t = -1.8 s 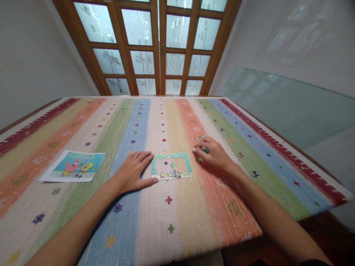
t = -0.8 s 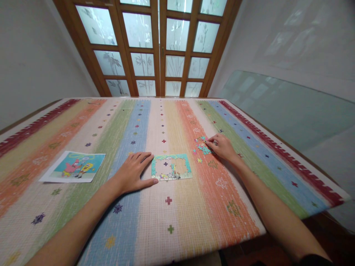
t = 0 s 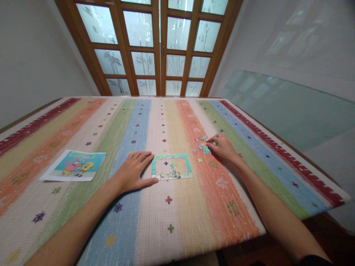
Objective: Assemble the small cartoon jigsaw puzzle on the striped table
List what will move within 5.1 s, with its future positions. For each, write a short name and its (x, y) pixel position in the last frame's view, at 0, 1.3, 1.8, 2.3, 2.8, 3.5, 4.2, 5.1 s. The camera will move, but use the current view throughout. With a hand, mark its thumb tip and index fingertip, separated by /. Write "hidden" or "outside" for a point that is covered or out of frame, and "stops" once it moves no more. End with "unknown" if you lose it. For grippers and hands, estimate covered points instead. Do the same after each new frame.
teal and yellow puzzle piece: hidden (194, 156) (183, 167) (181, 169) stops
right hand: (207, 143)/(206, 145) (192, 154)/(192, 153) (184, 167)/(184, 167) (182, 168)/(180, 170) (183, 168)/(181, 170) (182, 170)/(180, 170) (183, 173)/(181, 171) (218, 153)/(219, 155)

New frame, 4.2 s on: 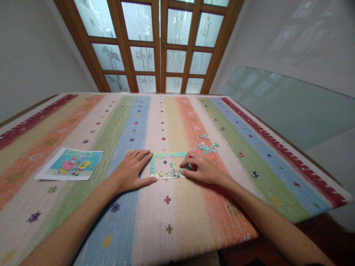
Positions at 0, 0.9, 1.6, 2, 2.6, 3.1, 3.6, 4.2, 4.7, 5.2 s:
teal puzzle piece: hidden hidden hidden hidden (217, 141) (216, 143) (215, 143) (199, 157) (193, 160) (186, 166)
right hand: (183, 172)/(181, 170) (219, 152)/(219, 153) (215, 153)/(215, 154) (213, 144)/(213, 145) (218, 139)/(217, 142) (217, 144)/(215, 144) (217, 142)/(215, 145) (197, 153)/(194, 155) (194, 163)/(196, 160) (187, 168)/(187, 168)

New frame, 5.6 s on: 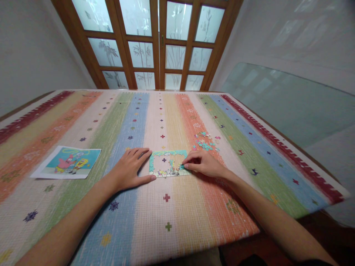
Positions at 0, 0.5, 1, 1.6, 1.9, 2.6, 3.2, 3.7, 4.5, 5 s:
right hand: (184, 167)/(183, 168) (185, 166)/(183, 167) (185, 163)/(185, 165) (185, 162)/(185, 164) (184, 165)/(184, 167) (205, 141)/(201, 140) (204, 137)/(204, 142) (207, 136)/(206, 141) (204, 139)/(203, 138) (204, 140)/(204, 140)

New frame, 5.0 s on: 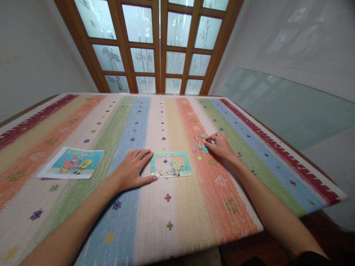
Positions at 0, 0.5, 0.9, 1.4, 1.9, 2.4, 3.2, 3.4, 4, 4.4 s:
yellow cartoon puzzle piece: (204, 140) (204, 141) (200, 143) (187, 157) (179, 164) (176, 167) stops
right hand: (204, 142)/(204, 143) (204, 142)/(205, 143) (201, 142)/(199, 140) (188, 161)/(187, 157) (181, 166)/(177, 164) (179, 167)/(176, 168) (177, 167)/(176, 169) (177, 167)/(177, 168) (183, 155)/(182, 160) (220, 128)/(213, 136)

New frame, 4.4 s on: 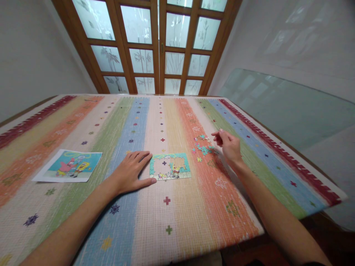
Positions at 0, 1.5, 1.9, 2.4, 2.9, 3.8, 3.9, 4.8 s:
yellow and white puzzle piece: hidden hidden hidden (213, 138) (213, 137) (186, 165) (184, 166) (184, 160)
right hand: (219, 129)/(212, 137) (220, 142)/(214, 143) (207, 140)/(206, 140) (215, 136)/(212, 139) (215, 135)/(214, 140) (186, 164)/(191, 164) (184, 165)/(190, 165) (187, 162)/(185, 159)

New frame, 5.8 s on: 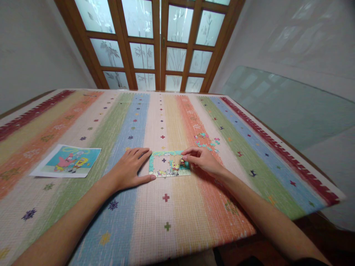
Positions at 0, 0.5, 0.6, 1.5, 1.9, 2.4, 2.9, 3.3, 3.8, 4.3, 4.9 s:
yellow and white puzzle piece: (182, 160) (176, 162) stops
multicolored puzzle piece: hidden hidden hidden hidden hidden hidden hidden hidden (211, 141) (206, 141) (189, 154)
right hand: (182, 158)/(182, 158) (176, 161)/(175, 162) (175, 162)/(174, 163) (176, 160)/(176, 162) (176, 168)/(174, 169) (177, 169)/(173, 172) (178, 168)/(172, 170) (206, 140)/(204, 140) (211, 139)/(212, 142) (205, 134)/(205, 138) (189, 151)/(193, 150)

